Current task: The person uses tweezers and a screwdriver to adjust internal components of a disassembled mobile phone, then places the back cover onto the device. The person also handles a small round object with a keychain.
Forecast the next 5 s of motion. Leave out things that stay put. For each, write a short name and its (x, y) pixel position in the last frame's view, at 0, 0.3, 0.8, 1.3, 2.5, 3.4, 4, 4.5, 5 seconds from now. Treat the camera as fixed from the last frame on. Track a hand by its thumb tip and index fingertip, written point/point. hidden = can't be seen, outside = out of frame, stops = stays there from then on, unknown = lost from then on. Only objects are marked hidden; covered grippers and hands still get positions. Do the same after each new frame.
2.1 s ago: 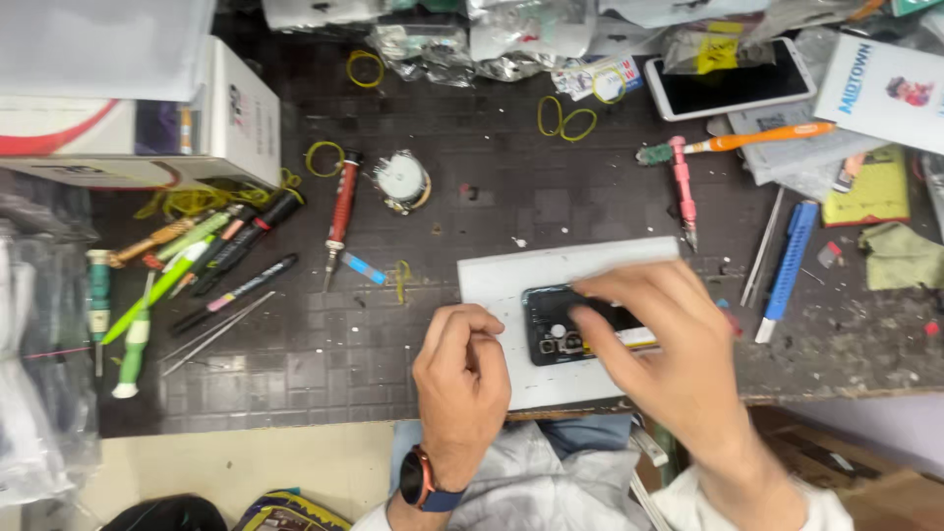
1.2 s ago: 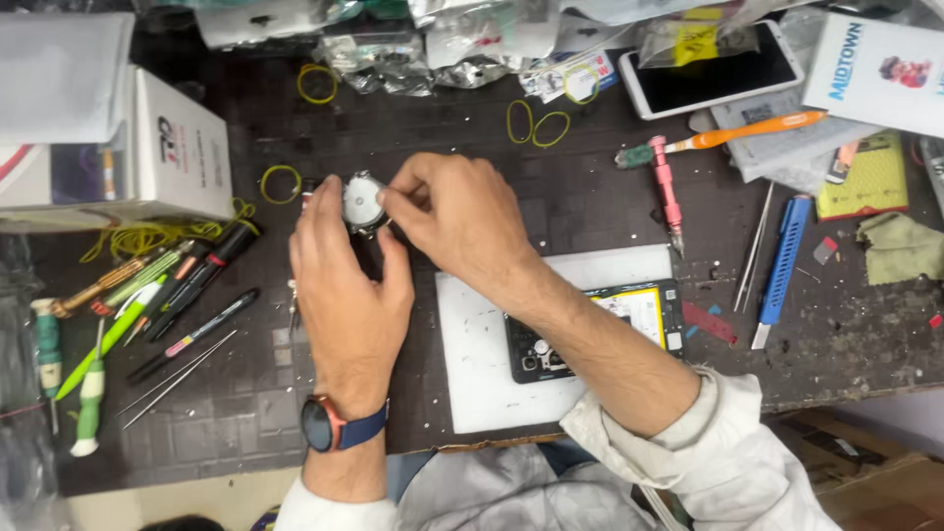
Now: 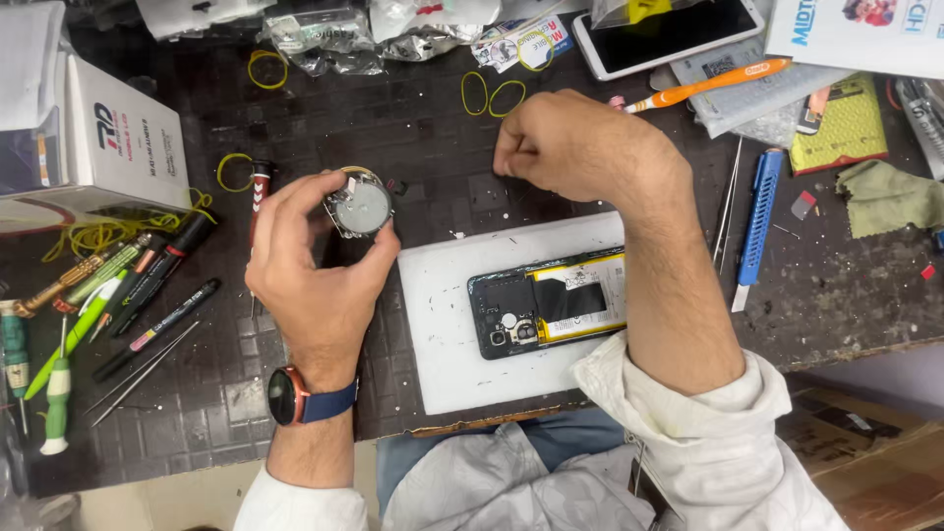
round metal magnet holding screws: (358, 207) (385, 216) (384, 220) (382, 228) (368, 218) (381, 223) (393, 237) (393, 240) (395, 227)
left hand: (382, 218)/(340, 175) (398, 229)/(365, 185) (404, 229)/(344, 185) (410, 234)/(317, 184) (395, 231)/(304, 205) (408, 240)/(320, 206) (416, 248)/(326, 195) (418, 245)/(331, 201) (420, 244)/(330, 211)
right hand: (513, 163)/(509, 162) (457, 155)/(445, 128) (406, 213)/(390, 177) (396, 229)/(376, 200) (480, 156)/(479, 152) (401, 216)/(377, 180) (398, 215)/(395, 202) (399, 232)/(397, 213) (478, 156)/(484, 144)

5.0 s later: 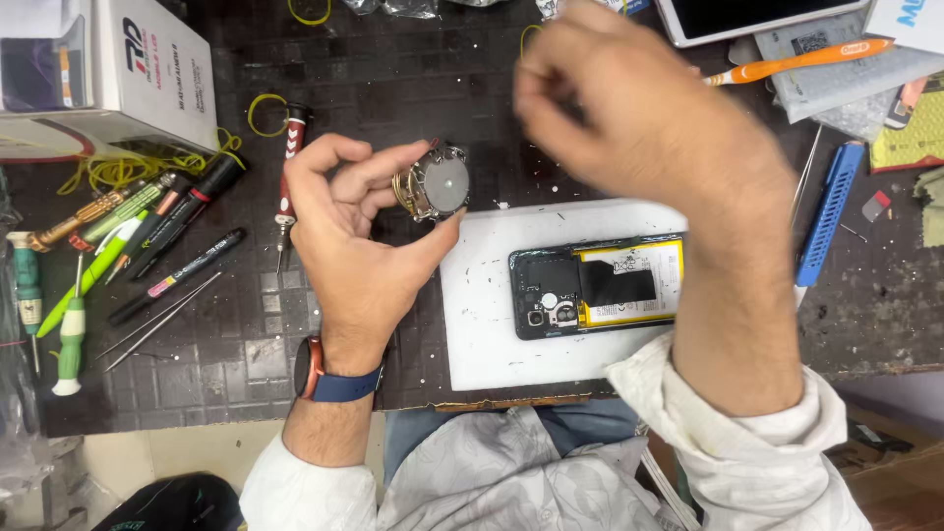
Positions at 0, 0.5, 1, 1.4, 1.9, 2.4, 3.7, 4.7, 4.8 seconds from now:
round metal magnet holding screws: (435, 184) (441, 190) (434, 192) (428, 190) (415, 178) (405, 173) (407, 189) (386, 186) (384, 185)
left hand: (459, 206)/(366, 158) (462, 214)/(378, 173) (458, 215)/(368, 178) (455, 217)/(357, 174) (441, 208)/(340, 170) (429, 202)/(328, 180) (438, 203)/(389, 167) (422, 204)/(360, 163) (420, 204)/(358, 163)
right hand: (534, 112)/(543, 99) (532, 139)/(529, 106) (463, 162)/(469, 142) (462, 132)/(472, 115) (508, 162)/(524, 137) (445, 180)/(450, 165) (457, 194)/(462, 185) (430, 179)/(444, 165) (428, 177)/(445, 164)

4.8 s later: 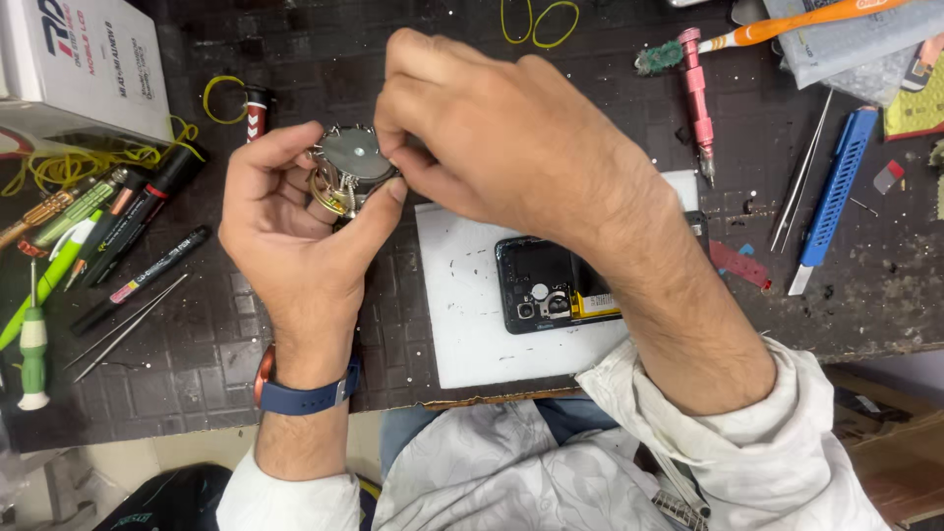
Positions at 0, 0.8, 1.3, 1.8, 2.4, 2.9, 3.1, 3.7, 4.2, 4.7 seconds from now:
round metal magnet holding screws: (351, 167) (359, 169) (362, 173) (364, 167) (345, 142) (306, 131) (307, 139) (295, 111) (300, 118) (303, 125)
pink precision screwdriver: (698, 102) (698, 102) (698, 102) (698, 102) (698, 102) (698, 102) (707, 93) (644, 34) (630, 12) (641, 26)
left hand: (394, 187)/(320, 143) (398, 191)/(330, 139) (399, 196)/(336, 143) (395, 188)/(327, 139) (381, 155)/(327, 131) (345, 145)/(274, 143) (347, 148)/(271, 152) (343, 135)/(266, 124) (345, 136)/(280, 131) (346, 144)/(288, 138)
right hand: (399, 157)/(417, 141) (411, 165)/(412, 144) (414, 162)/(430, 147) (438, 142)/(446, 122) (597, 93)/(594, 77) (675, 76)/(723, 24) (682, 87)/(736, 25) (648, 7)/outside outside outside

